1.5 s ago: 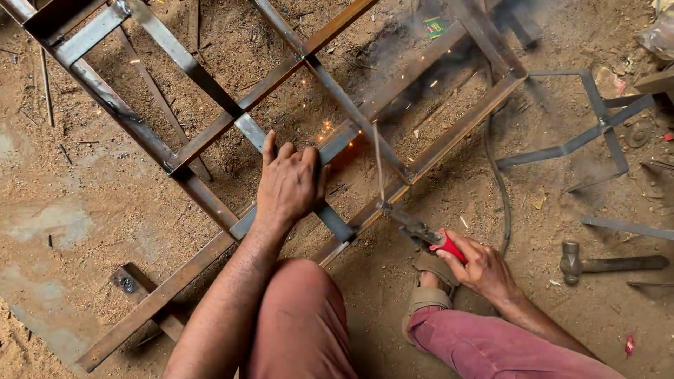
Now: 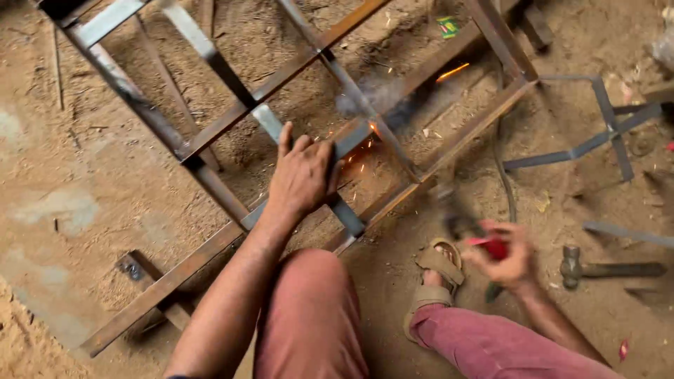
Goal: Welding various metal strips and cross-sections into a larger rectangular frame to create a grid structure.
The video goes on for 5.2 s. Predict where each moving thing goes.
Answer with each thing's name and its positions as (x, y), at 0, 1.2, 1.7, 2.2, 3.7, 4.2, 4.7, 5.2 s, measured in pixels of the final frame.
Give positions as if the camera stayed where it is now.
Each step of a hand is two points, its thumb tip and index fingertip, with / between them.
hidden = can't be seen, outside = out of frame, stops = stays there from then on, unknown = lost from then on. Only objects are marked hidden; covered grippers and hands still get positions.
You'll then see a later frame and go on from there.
red-handled welding electrode holder: (472, 232) (361, 257) (319, 241) (309, 228) (298, 225) stops
left hand: (341, 160)/(328, 159) (241, 198)/(227, 179) (228, 187)/(221, 188) (231, 179)/(218, 186) (211, 188)/(207, 184) stops
right hand: (468, 253)/(493, 226) (384, 284)/(377, 257) (336, 270)/(336, 250) (323, 258)/(325, 240) (315, 252)/(316, 233) stops

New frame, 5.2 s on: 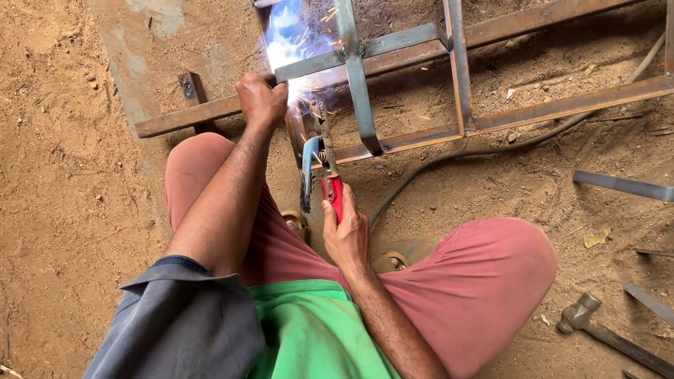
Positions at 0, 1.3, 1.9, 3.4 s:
red-handled welding electrode holder: (324, 165) (323, 167) (324, 167) (344, 170)
left hand: (277, 81)/(278, 79) (278, 83)/(279, 80) (280, 85)/(279, 81) (293, 87)/(287, 80)
right hand: (326, 203)/(343, 182) (324, 203)/(341, 183) (324, 203)/(338, 186) (339, 211)/(357, 190)

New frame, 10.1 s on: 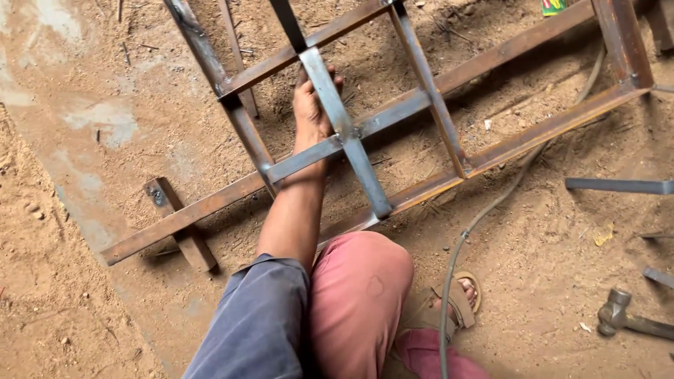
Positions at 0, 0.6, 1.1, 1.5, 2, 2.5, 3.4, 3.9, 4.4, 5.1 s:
red-handled welding electrode holder: hidden (478, 333) (386, 212) (365, 175) (364, 167) (362, 166) (362, 168) (360, 170) (366, 173) (434, 224)
left hand: (317, 76)/(310, 55) (287, 187)/(286, 188) (286, 151)/(281, 178) (269, 146)/(262, 174) (270, 143)/(263, 170) (271, 145)/(266, 169) (276, 149)/(268, 174) (276, 153)/(271, 174) (280, 153)/(273, 174) (290, 162)/(287, 178)

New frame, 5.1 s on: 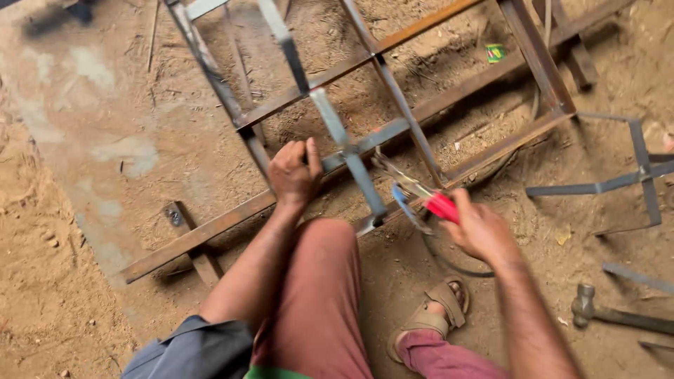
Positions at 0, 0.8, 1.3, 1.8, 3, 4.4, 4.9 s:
red-handled welding electrode holder: (421, 196) (389, 294) (325, 215) (332, 195) (336, 189) (578, 261) (653, 214)
left hand: (309, 138)/(305, 154) (246, 133)/(251, 134) (237, 170)/(246, 159) (307, 188)/(292, 181) (293, 177)/(291, 177) (221, 135)/(229, 142) (382, 149)/(369, 122)
right hand: (443, 224)/(455, 202) (422, 317)/(427, 292) (358, 232)/(349, 210) (353, 208)/(350, 189) (355, 201)/(357, 190) (554, 316)/(574, 293) (606, 235)/(612, 233)

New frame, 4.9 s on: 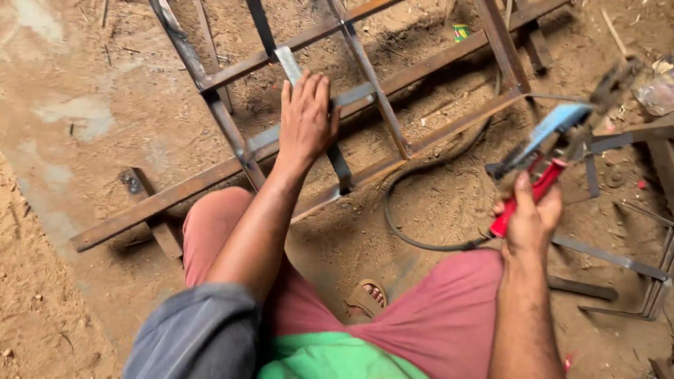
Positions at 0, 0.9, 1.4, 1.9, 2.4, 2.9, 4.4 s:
red-handled welding electrode holder: (556, 153) (431, 163) (424, 158) (422, 159) (422, 159) (420, 161) (426, 160)
left hand: (337, 105)/(324, 79) (339, 98)/(336, 87) (346, 99)/(343, 89) stops
right hand: (523, 173)/(528, 173) (436, 182)/(445, 165) (430, 179)/(439, 160) (428, 181)/(438, 163) (427, 181)/(433, 164) (427, 183)/(431, 165) (428, 181)/(440, 163)

